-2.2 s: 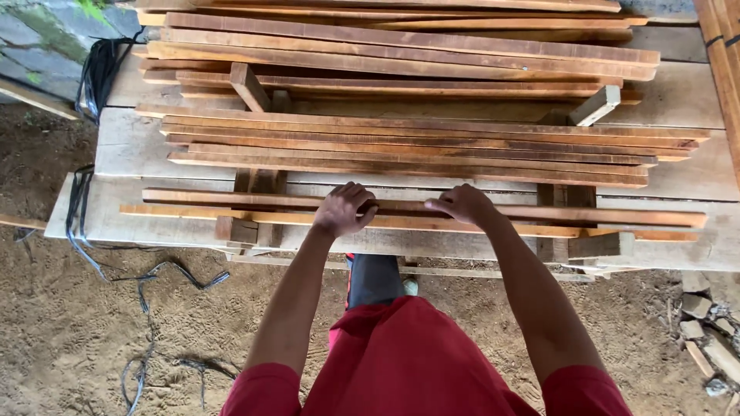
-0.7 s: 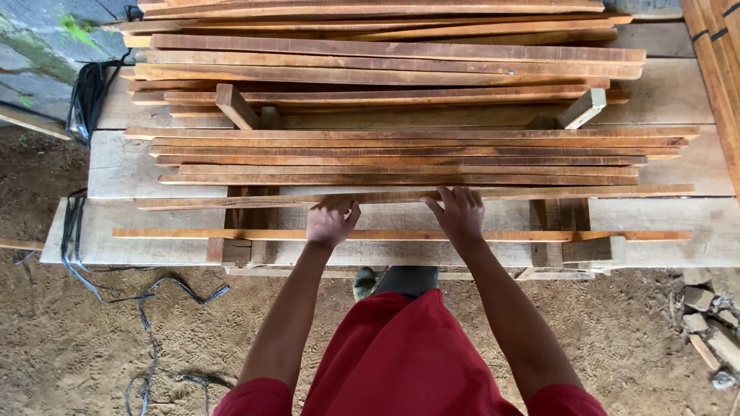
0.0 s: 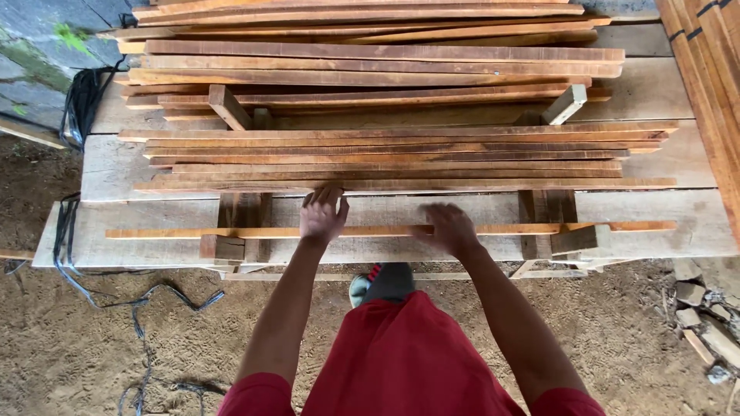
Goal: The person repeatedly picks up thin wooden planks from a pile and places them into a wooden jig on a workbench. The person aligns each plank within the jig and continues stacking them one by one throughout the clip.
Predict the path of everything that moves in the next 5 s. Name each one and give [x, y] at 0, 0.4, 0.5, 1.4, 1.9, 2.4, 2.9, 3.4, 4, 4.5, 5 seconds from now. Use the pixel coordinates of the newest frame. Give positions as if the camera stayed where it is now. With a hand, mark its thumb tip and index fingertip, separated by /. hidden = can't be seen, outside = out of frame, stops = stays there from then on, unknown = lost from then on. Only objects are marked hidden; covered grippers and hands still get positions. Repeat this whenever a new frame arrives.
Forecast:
long pale orange wooden plank: [391, 231] [404, 213] [403, 216] [386, 197] [376, 191] [386, 185] [389, 196] [387, 206] [385, 225] stops
long tan wooden plank: [405, 185] [405, 177] [405, 177] [405, 177] [405, 177] [405, 177] [405, 177] [398, 189] [399, 195] [401, 189] [404, 212]
left hand: [344, 197]/[341, 195] [364, 219]/[355, 199] [360, 223]/[350, 200] [314, 208]/[315, 197] [302, 200]/[300, 191] [310, 194]/[301, 175] [311, 200]/[301, 174] [305, 209]/[305, 195] [307, 202]/[305, 194] [310, 189]/[309, 176] [309, 205]/[309, 203]
right hand: [411, 233]/[423, 213] [425, 223]/[445, 221] [422, 219]/[445, 216] [479, 201]/[483, 214] [451, 196]/[456, 198] [453, 200]/[458, 184] [455, 206]/[460, 185] [456, 212]/[457, 201] [451, 203]/[453, 189] [457, 191]/[457, 179] [461, 203]/[461, 203]

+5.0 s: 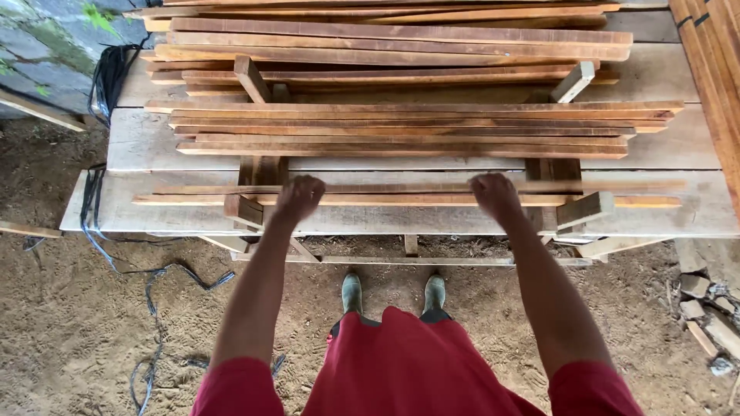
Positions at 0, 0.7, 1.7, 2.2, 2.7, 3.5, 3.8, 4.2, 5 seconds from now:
short brown wooden plank: [401, 150] [401, 150] [397, 169] [395, 187] [396, 188] [394, 179] stops
short light brown wooden plank: [412, 141] [412, 141] [412, 141] [412, 141] [412, 141] [399, 148] [401, 150] [401, 154] [408, 175]
left hand: [325, 187]/[325, 186] [328, 165]/[322, 169] [329, 168]/[324, 165] [330, 160]/[320, 172] [342, 172]/[325, 195] [330, 164]/[324, 151] [333, 167]/[326, 157] [336, 167]/[331, 155] [324, 150]/[318, 161]
right hand: [471, 184]/[470, 185] [474, 164]/[479, 169] [472, 171]/[477, 166] [465, 156]/[478, 172] [448, 175]/[471, 198] [456, 168]/[463, 155] [457, 166]/[463, 157] [453, 165]/[459, 156] [452, 152]/[463, 165]

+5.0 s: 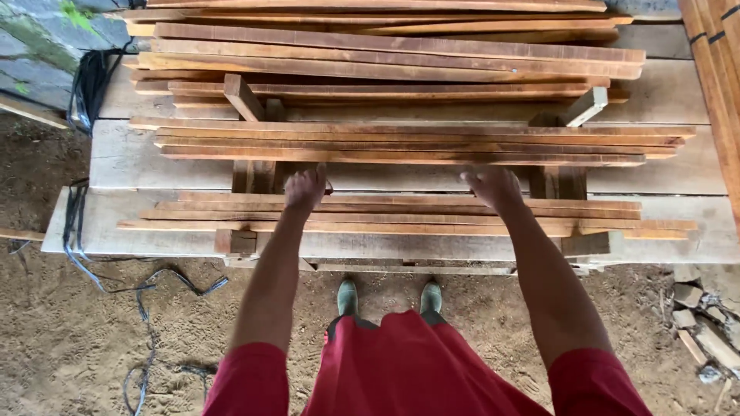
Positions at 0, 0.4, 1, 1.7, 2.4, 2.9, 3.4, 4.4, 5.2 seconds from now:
short reddish-brown wooden plank: [402, 156] [402, 156] [406, 168] [410, 196] stops
orange-brown wooden plank: [415, 146] [415, 146] [415, 146] [415, 146] [429, 157] [423, 169] [420, 192] [413, 205] [411, 198]
left hand: [324, 171]/[318, 182] [333, 171]/[326, 170] [332, 173]/[329, 165] [336, 179]/[329, 184] [334, 177]/[322, 153] [327, 177]/[322, 169] [329, 176]/[318, 187] [314, 148]/[311, 139] [328, 193]/[323, 198]
right hand: [459, 175]/[471, 187] [468, 173]/[484, 164] [473, 182]/[477, 167] [469, 181]/[483, 194] [477, 174]/[483, 149] [471, 176]/[481, 165] [470, 170]/[483, 181] [485, 152]/[494, 145] [461, 192]/[469, 191]

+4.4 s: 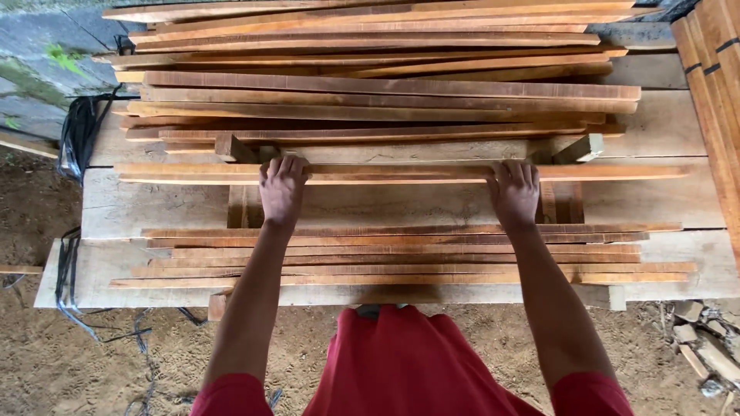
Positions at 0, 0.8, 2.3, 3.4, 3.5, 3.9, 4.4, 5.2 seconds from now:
short reddish-brown wooden plank: [398, 240] [398, 240] [398, 240] [406, 217] [404, 213] [403, 183] [403, 178] [405, 177]
orange-brown wooden plank: [410, 231] [408, 224] [419, 178] stops
left hand: [307, 176]/[303, 168] [323, 222]/[317, 226] [324, 195]/[317, 177] [335, 218]/[319, 203] [326, 218]/[310, 200] [309, 187]/[304, 186] [310, 185]/[307, 172] [310, 182]/[307, 179]
right hand: [484, 178]/[494, 169] [460, 219]/[468, 217] [482, 202]/[497, 178] [470, 222]/[478, 204] [475, 220]/[481, 204] [490, 182]/[499, 179] [476, 190]/[490, 170] [498, 180]/[497, 177]

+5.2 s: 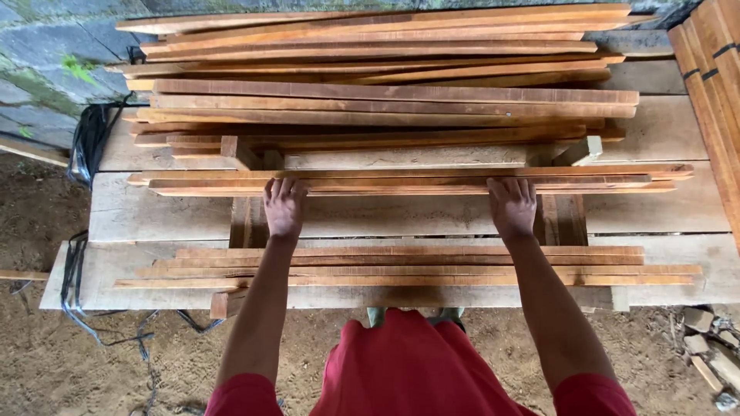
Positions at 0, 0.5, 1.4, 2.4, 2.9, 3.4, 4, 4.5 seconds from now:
short brown wooden plank: [398, 261] [398, 261] [398, 261] [393, 251] [391, 222] [395, 190] [400, 186] [400, 186]
short light brown wooden plank: [409, 251] [409, 244] [407, 224] [405, 196] stops
left hand: [308, 189]/[305, 186] [334, 242]/[322, 244] [326, 223]/[321, 213] [329, 261]/[315, 246] [315, 228]/[316, 212] [304, 196]/[301, 188] [309, 214]/[309, 194] [337, 258]/[327, 251]
right hand: [492, 186]/[490, 183] [461, 235]/[469, 241] [465, 225]/[475, 212] [458, 263]/[472, 244] [467, 229]/[464, 212] [490, 191]/[494, 188] [486, 209]/[491, 198] [461, 256]/[470, 255]

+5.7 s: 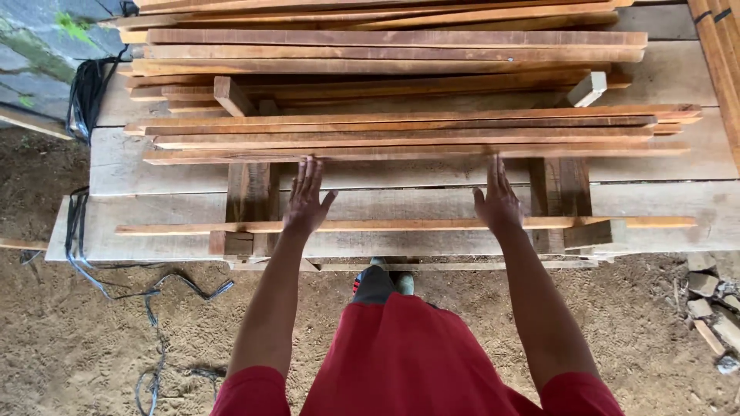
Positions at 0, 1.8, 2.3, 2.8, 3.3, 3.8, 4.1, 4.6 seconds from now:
long pale orange wooden plank: [405, 225] [400, 154] [403, 153] [395, 139] [395, 137] [394, 154] [395, 174] [401, 186]
long tan wooden plank: [416, 153] [412, 161] [412, 161] [408, 150] [406, 147] [406, 155] [409, 171] [412, 170]
short reddish-brown wooden plank: [400, 127] [400, 127] [400, 127] [391, 123] [393, 120] [393, 140] [397, 164] [397, 173]
orange wooden plank: [412, 121] [412, 121] [412, 121] [399, 117] [399, 115] [399, 130] [403, 153] [411, 161]
long light orange wooden plank: [412, 116] [412, 116] [412, 116] [398, 112] [397, 111] [395, 118] [396, 138] [405, 144]
left hand: [335, 190]/[321, 162] [301, 163]/[303, 156] [304, 158]/[300, 145] [340, 170]/[331, 121] [340, 166]/[332, 119] [332, 163]/[329, 120] [329, 158]/[329, 139] [302, 155]/[305, 136]
right hand: [477, 191]/[494, 156] [493, 153]/[502, 148] [489, 163]/[501, 144] [452, 168]/[458, 122] [458, 163]/[463, 116] [470, 150]/[466, 119] [470, 156]/[469, 137] [510, 186]/[510, 134]

